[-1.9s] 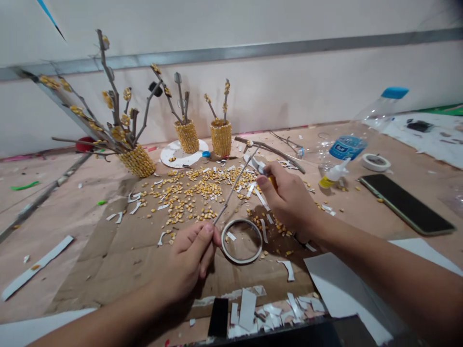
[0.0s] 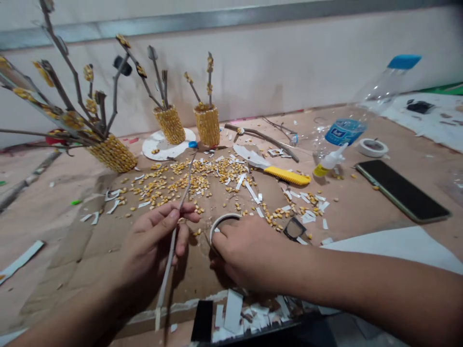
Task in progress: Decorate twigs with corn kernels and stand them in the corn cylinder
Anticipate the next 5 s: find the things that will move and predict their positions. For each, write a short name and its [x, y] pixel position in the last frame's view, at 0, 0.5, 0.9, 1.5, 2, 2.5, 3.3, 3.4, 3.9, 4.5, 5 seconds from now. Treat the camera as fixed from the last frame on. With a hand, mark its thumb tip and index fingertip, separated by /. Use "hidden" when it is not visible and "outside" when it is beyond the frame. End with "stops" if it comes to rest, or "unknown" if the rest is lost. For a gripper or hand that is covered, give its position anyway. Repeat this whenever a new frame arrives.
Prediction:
long thin twig: [176, 224] [185, 235] [179, 262] [191, 264] [202, 270] [202, 283] [204, 281] [202, 281] [193, 282] [195, 278] [168, 279]
thin white tape roll: [227, 234] [241, 206] [239, 200] [233, 205] [223, 215] [220, 221] [223, 224] stops
left hand: [191, 211]/[197, 209] [190, 220]/[193, 238] [199, 236]/[207, 242] [205, 250]/[213, 245] [215, 242]/[212, 230] [216, 246]/[196, 216] [215, 246]/[200, 218] [214, 246]/[200, 218] [203, 238]/[202, 216] [206, 243]/[209, 214] [198, 236]/[210, 219]
right hand: [220, 258]/[223, 250] [240, 206]/[244, 213] [234, 197]/[241, 204] [231, 191]/[236, 204] [214, 214]/[226, 222] [207, 223]/[222, 231] [214, 227]/[225, 233] [214, 227]/[226, 233] [214, 227]/[227, 232] [216, 224]/[228, 230] [212, 226]/[225, 232]

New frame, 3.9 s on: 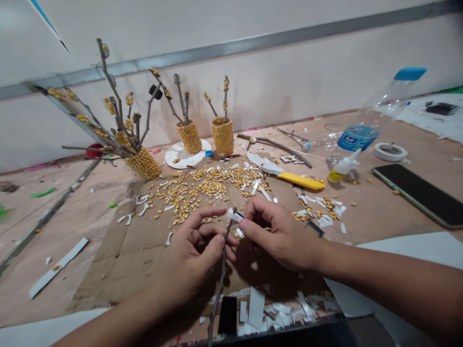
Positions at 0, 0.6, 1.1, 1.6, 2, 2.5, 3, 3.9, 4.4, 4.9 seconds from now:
long thin twig: [223, 270] [224, 266] [204, 264] [202, 270] [206, 268] [207, 270] [217, 276] [205, 272] [206, 269] [207, 268]
left hand: [229, 233]/[226, 214] [232, 238]/[233, 212] [227, 229]/[235, 216] [227, 226]/[237, 222] [230, 223]/[231, 220] [230, 228]/[233, 225] [241, 238]/[231, 248] [230, 234]/[228, 248] [230, 234]/[231, 243] [234, 238]/[232, 247]
right hand: [238, 223]/[249, 229] [240, 221]/[250, 227] [236, 223]/[247, 229] [232, 224]/[243, 231] [230, 229]/[245, 234] [228, 229]/[244, 232] [234, 231]/[244, 230] [232, 235]/[247, 231] [231, 236]/[248, 238] [228, 237]/[244, 235]

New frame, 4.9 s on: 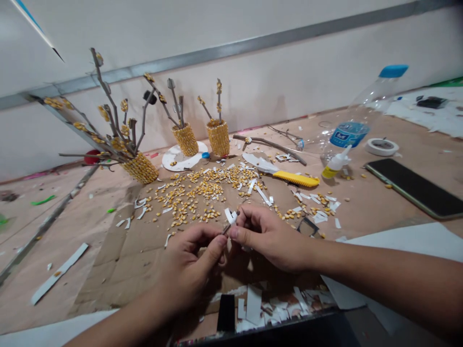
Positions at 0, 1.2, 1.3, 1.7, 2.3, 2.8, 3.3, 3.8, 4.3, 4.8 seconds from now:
long thin twig: [203, 267] [217, 277] [213, 276] [206, 275] [217, 279] [217, 277] [216, 277] [213, 277] [217, 277] [209, 275]
thin white tape roll: [237, 225] [230, 224] [230, 225] [230, 229] [231, 229] [231, 229] [229, 230] [232, 228] [238, 228] [240, 236]
left hand: [229, 237]/[227, 246] [241, 252]/[225, 246] [238, 246]/[225, 245] [229, 238]/[229, 244] [235, 253]/[231, 244] [234, 241]/[231, 240] [236, 244]/[234, 258] [231, 237]/[221, 228] [228, 238]/[221, 226] [228, 243]/[222, 233]
right hand: [221, 237]/[238, 234] [220, 240]/[235, 232] [220, 240]/[235, 234] [226, 231]/[237, 239] [221, 235]/[235, 240] [222, 235]/[236, 241] [223, 236]/[236, 241] [224, 233]/[237, 241] [224, 238]/[240, 244] [227, 236]/[245, 246]

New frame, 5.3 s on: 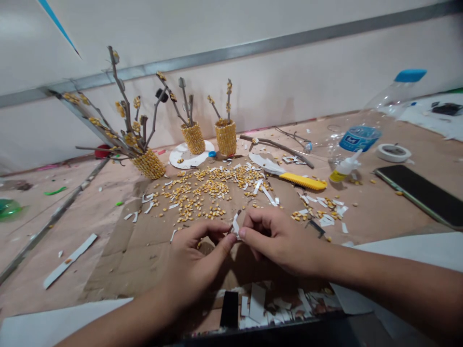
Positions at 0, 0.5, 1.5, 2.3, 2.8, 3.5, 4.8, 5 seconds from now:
long thin twig: [212, 270] [211, 270] [211, 268] [206, 278] [213, 275] [226, 268] [248, 275] [247, 273]
thin white tape roll: [246, 232] [244, 232] [240, 229] [242, 225] [236, 225] [246, 225] stops
left hand: [233, 234]/[233, 235] [232, 235]/[235, 234] [233, 227]/[229, 227] [234, 227]/[232, 238] [218, 205]/[213, 215] [236, 217]/[231, 227] [262, 249]/[253, 257] [256, 247]/[256, 254]
right hand: [234, 234]/[248, 245] [233, 228]/[246, 240] [232, 229]/[241, 238] [233, 232]/[244, 239] [225, 243]/[237, 248] [239, 224]/[240, 231] [230, 231]/[249, 235] [230, 228]/[248, 236]

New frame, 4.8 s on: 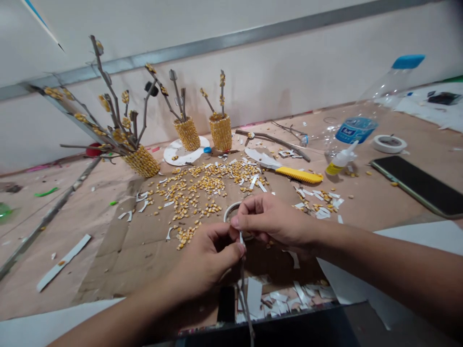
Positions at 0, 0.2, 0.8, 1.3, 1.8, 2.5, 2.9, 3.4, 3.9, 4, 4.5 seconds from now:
long thin twig: [242, 272] [241, 270] [253, 267] [233, 264] [229, 264] [221, 268] [217, 270] [213, 269] [206, 272] [206, 273] [207, 269]
yellow utility knife: [293, 173] [293, 173] [293, 173] [293, 173] [292, 170] [290, 165] [272, 234] [273, 238] [269, 239] [269, 239] [272, 250]
left hand: [256, 245]/[248, 253] [251, 243]/[251, 250] [253, 245]/[245, 245] [243, 230]/[235, 234] [243, 227]/[233, 229] [235, 239]/[223, 237] [235, 231]/[231, 233] [230, 229]/[225, 227] [230, 236]/[233, 232] [229, 237]/[233, 234] [228, 236]/[231, 226]
right hand: [223, 228]/[243, 232] [222, 225]/[242, 232] [225, 211]/[248, 220] [265, 199]/[278, 201] [278, 184]/[282, 188] [275, 165]/[275, 169] [239, 215]/[257, 235] [237, 229]/[246, 243] [239, 225]/[249, 244] [239, 225]/[251, 244] [236, 229]/[245, 251]

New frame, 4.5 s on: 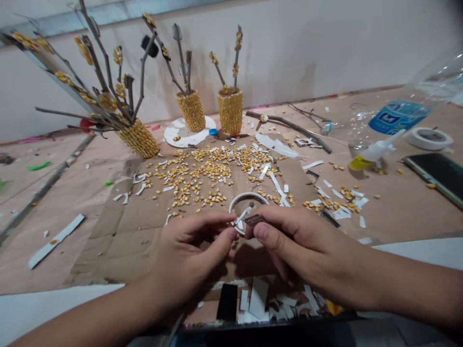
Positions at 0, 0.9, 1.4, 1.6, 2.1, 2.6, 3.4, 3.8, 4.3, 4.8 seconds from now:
long thin twig: [208, 270] [208, 271] [209, 271] [209, 272] [209, 271] [214, 273] [221, 274] [218, 270] [208, 267] [213, 266]
yellow utility knife: hidden hidden [278, 275] [276, 275] [277, 248] [283, 245] [293, 244] [294, 244] [297, 243] hidden
left hand: [235, 231]/[239, 221] [237, 237]/[240, 232] [238, 236]/[239, 230] [239, 235]/[238, 223] [239, 237]/[240, 226] [240, 240]/[241, 222] [242, 244]/[252, 228] [239, 243]/[247, 223] [241, 230]/[241, 218] [253, 237]/[246, 234]
right hand: [247, 227]/[256, 253] [245, 237]/[249, 263] [244, 237]/[251, 267] [245, 235]/[255, 266] [246, 220]/[253, 234] [245, 213]/[256, 225] [250, 218]/[259, 225] [250, 216]/[257, 224] [253, 215]/[262, 224] [246, 219]/[261, 235]

